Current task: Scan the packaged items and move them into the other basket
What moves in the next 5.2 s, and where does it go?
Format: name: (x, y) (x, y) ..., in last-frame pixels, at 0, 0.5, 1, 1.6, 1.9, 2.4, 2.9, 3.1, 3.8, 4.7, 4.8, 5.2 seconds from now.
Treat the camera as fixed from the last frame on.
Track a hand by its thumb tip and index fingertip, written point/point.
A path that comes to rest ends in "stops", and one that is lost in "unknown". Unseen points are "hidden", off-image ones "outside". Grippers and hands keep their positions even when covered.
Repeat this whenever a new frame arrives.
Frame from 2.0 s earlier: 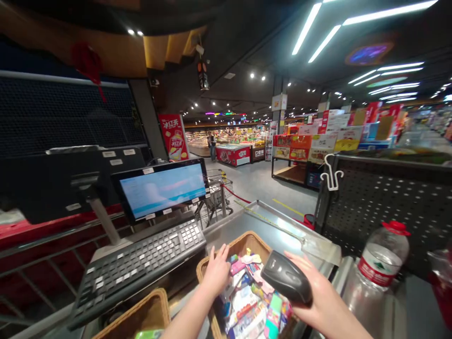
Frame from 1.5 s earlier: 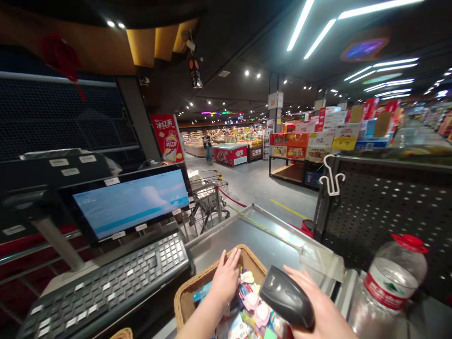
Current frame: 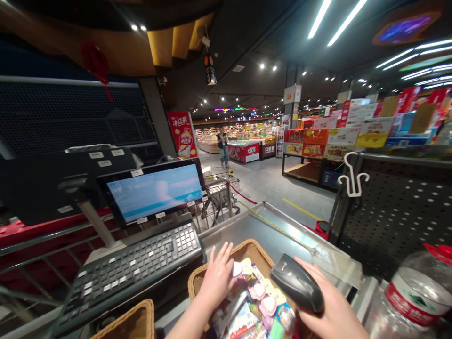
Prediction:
black barcode scanner: (297, 283) (289, 278) (251, 291) (180, 336) outside outside outside outside outside (304, 303) (313, 299) (316, 290)
pink and yellow twin-cup candy pack: (242, 268) (224, 257) (191, 262) (111, 300) (80, 324) outside outside outside hidden hidden hidden hidden
left hand: (237, 277)/(234, 268) (216, 265)/(217, 252) (183, 269)/(187, 252) (113, 305)/(116, 282) (84, 327)/(90, 301) outside/(48, 333) outside outside outside (258, 302)/(253, 285) (261, 302)/(256, 285) (259, 296)/(257, 286)
right hand: (302, 304)/(287, 268) (287, 298)/(278, 261) (256, 320)/(241, 276) outside/(170, 328) outside outside outside outside outside (311, 337)/(291, 288) (317, 328)/(299, 281) (322, 318)/(302, 275)

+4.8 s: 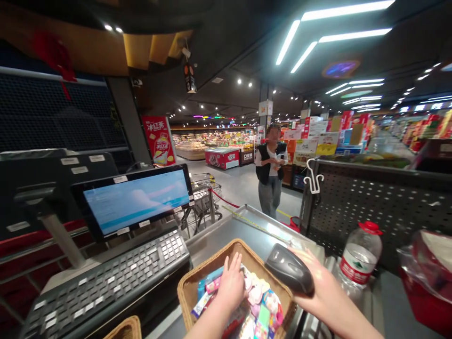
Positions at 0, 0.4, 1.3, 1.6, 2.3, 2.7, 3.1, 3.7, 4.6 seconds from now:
black barcode scanner: (290, 269) (291, 263) (279, 264) (270, 264) (248, 280) (229, 297) (190, 332) outside (237, 314)
pink and yellow twin-cup candy pack: (251, 281) (250, 279) (225, 260) (214, 250) (195, 259) (170, 276) (119, 315) outside hidden
left hand: (249, 291)/(244, 279) (247, 287)/(244, 280) (213, 268)/(214, 264) (201, 259)/(202, 255) (184, 271)/(185, 261) (156, 291)/(159, 277) outside/(106, 319) outside outside/(189, 336)
right hand: (293, 289)/(279, 259) (296, 283)/(281, 254) (283, 284)/(268, 252) (278, 286)/(260, 259) (260, 303)/(238, 275) (243, 320)/(217, 296) outside/(177, 330) outside outside/(228, 302)

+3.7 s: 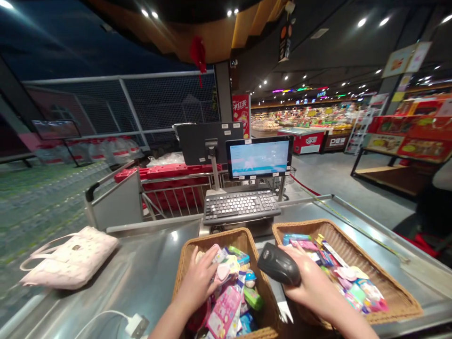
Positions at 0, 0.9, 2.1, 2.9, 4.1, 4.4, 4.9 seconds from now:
black barcode scanner: (279, 265) (359, 254) (391, 245) (346, 227) (300, 238) (290, 241) (271, 251)
white and purple candy bar: hidden hidden hidden (288, 217) (255, 215) (242, 216) (224, 226)
left hand: (216, 278)/(221, 268) (292, 265)/(289, 253) unknown
right hand: (291, 283)/(270, 261) (364, 273)/(348, 244) (399, 264)/(375, 233) (346, 240)/(336, 222) (311, 255)/(293, 236) (303, 260)/(283, 241) (283, 272)/(268, 256)

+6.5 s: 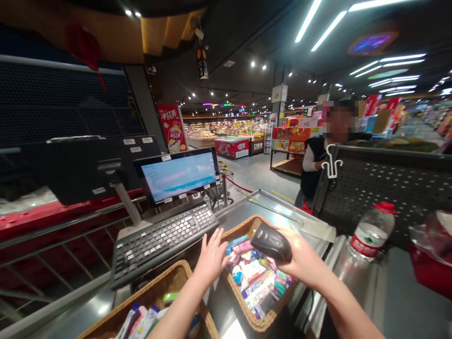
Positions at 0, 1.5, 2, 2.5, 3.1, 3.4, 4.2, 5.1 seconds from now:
black barcode scanner: (271, 242) (295, 218) (281, 218) (273, 226) (257, 237) (240, 252) (204, 291) (220, 284)
blue and red candy packet: hidden (259, 243) (239, 233) (228, 234) (207, 233) (192, 239) (153, 275) (176, 316)
left hand: (229, 255)/(228, 246) (255, 239)/(258, 239) (231, 235)/(234, 235) (218, 237)/(222, 237) (195, 241)/(199, 238) (176, 249)/(181, 245) (124, 301)/(135, 292) (181, 337)/(171, 326)
right hand: (275, 259)/(264, 237) (298, 231)/(288, 214) (283, 230)/(275, 215) (279, 239)/(266, 219) (268, 252)/(249, 237) (254, 266)/(235, 256) (219, 312)/(200, 304) (231, 301)/(216, 289)

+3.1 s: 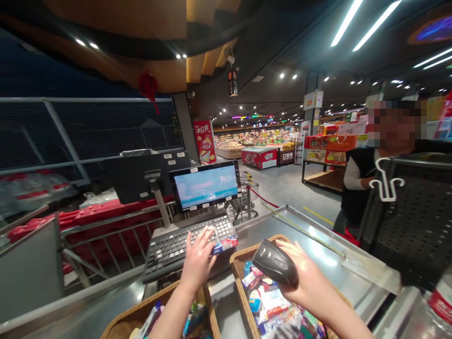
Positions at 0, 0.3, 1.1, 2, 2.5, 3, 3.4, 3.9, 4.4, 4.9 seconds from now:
black barcode scanner: (275, 263) (255, 276) (214, 309) (232, 306) (298, 272) (308, 255) (307, 251) (305, 252) (312, 250) (291, 246)
blue and red candy packet: (225, 246) (211, 249) (176, 276) (191, 328) stops
pink candy box: (257, 273) (257, 273) (257, 273) (257, 273) (257, 273) (257, 273) (274, 279) (276, 281) (272, 266) (245, 245)
left hand: (213, 252)/(217, 250) (195, 257)/(200, 254) (150, 295)/(158, 290) outside/(185, 335) (252, 288)/(249, 280) (266, 266)/(269, 267) (274, 287)/(270, 274) (272, 296)/(274, 272) (260, 268)/(264, 254) (231, 251)/(236, 235)
right hand: (288, 284)/(267, 260) (270, 297)/(249, 279) outside/(209, 322) (242, 330)/(227, 311) (301, 291)/(289, 265) (312, 272)/(301, 248) (310, 267)/(300, 244) (307, 266)/(298, 243) (314, 265)/(304, 244) (294, 261)/(284, 239)

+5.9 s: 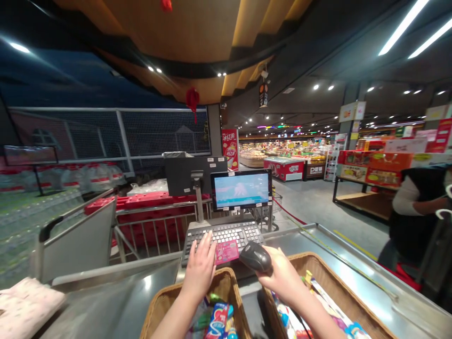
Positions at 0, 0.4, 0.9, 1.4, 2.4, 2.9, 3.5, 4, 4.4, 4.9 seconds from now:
black barcode scanner: (256, 258) (248, 267) (245, 274) (251, 276) (338, 264) (348, 257) (346, 255) (349, 256) (348, 254) (322, 250)
pink candy box: (227, 251) (219, 255) (214, 259) (214, 280) (214, 304) (214, 304) (214, 304) (214, 304) (214, 304) hidden
white and purple candy bar: hidden hidden hidden hidden (292, 294) (292, 294) (292, 294) (297, 300) (294, 280) (270, 250)
left hand: (215, 260)/(217, 243) (206, 265)/(208, 248) (198, 272)/(201, 253) (198, 297)/(202, 277) (287, 290)/(282, 283) (292, 283)/(289, 284) (297, 292)/(295, 294) (298, 304)/(295, 297) (289, 274)/(291, 274) (264, 248)/(266, 249)
right hand: (262, 274)/(252, 258) (256, 284)/(245, 267) (253, 293)/(242, 278) (261, 294)/(249, 282) (344, 280)/(331, 260) (357, 274)/(341, 253) (352, 269)/(338, 250) (356, 270)/(341, 251) (354, 268)/(341, 251) (332, 266)/(318, 245)

